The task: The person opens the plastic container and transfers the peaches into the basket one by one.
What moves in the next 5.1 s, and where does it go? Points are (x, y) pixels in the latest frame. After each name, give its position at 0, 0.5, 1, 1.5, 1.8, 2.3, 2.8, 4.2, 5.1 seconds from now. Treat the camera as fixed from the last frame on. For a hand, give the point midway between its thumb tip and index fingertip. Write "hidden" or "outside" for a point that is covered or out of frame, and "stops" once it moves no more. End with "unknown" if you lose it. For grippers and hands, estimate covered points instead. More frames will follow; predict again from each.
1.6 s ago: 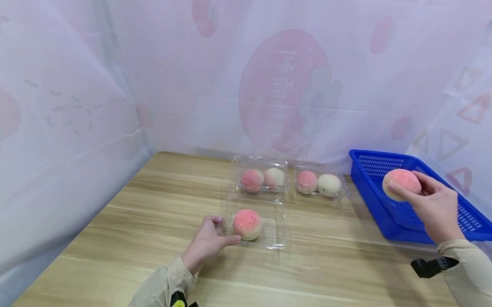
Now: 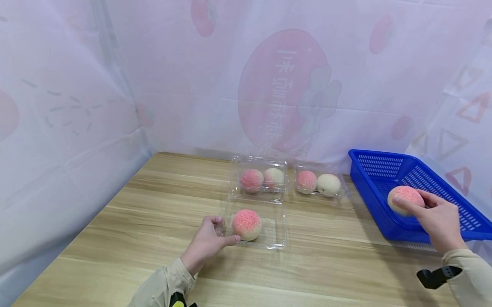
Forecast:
pink and cream peach: (405, 200) (402, 200) (404, 201) (402, 207) (399, 209) (399, 208) (396, 211) (397, 216) (397, 216)
right hand: (398, 194) (395, 194) (395, 195) (388, 202) (387, 205) (386, 202) (383, 207) (389, 188) (343, 190)

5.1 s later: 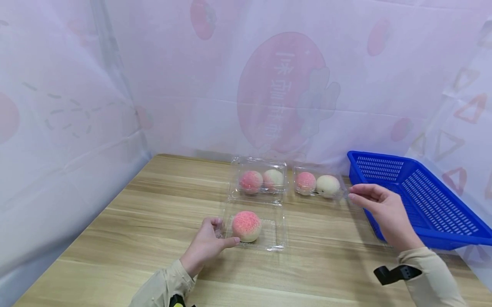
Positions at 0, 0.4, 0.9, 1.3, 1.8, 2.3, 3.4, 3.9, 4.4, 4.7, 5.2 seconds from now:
right hand: (342, 192) (322, 200) (293, 207) (277, 211) (263, 212) (256, 211) (247, 214) (243, 215) (239, 216) (235, 219) (231, 221)

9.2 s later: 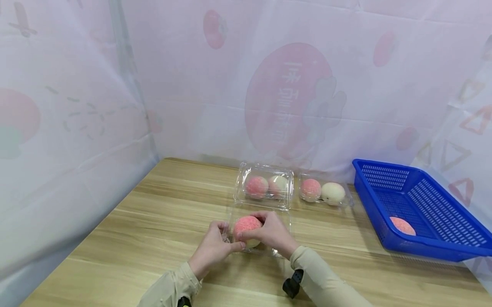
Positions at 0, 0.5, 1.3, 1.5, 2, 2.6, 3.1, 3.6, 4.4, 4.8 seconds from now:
pink and cream peach: (248, 231) (250, 230) (254, 225) (254, 224) (257, 221) (268, 214) (283, 207) (300, 202) (333, 199) (353, 198)
right hand: (236, 226) (238, 222) (243, 218) (243, 218) (248, 214) (260, 207) (275, 199) (293, 193) (327, 191) (345, 190)

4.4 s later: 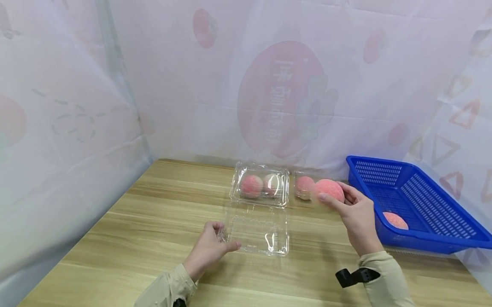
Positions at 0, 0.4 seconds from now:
pink and cream peach: (327, 196) (347, 195)
right hand: (321, 188) (339, 187)

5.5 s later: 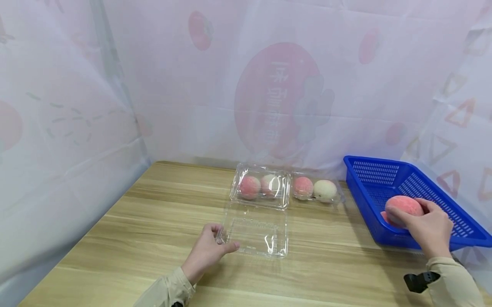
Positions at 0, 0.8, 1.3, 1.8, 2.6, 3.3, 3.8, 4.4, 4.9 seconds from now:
pink and cream peach: (404, 211) (399, 213) (404, 213) (414, 216) (412, 221) (372, 192) stops
right hand: (394, 202) (385, 202) (393, 202) (401, 202) (406, 207) (400, 195) (364, 194) (309, 208) (288, 220)

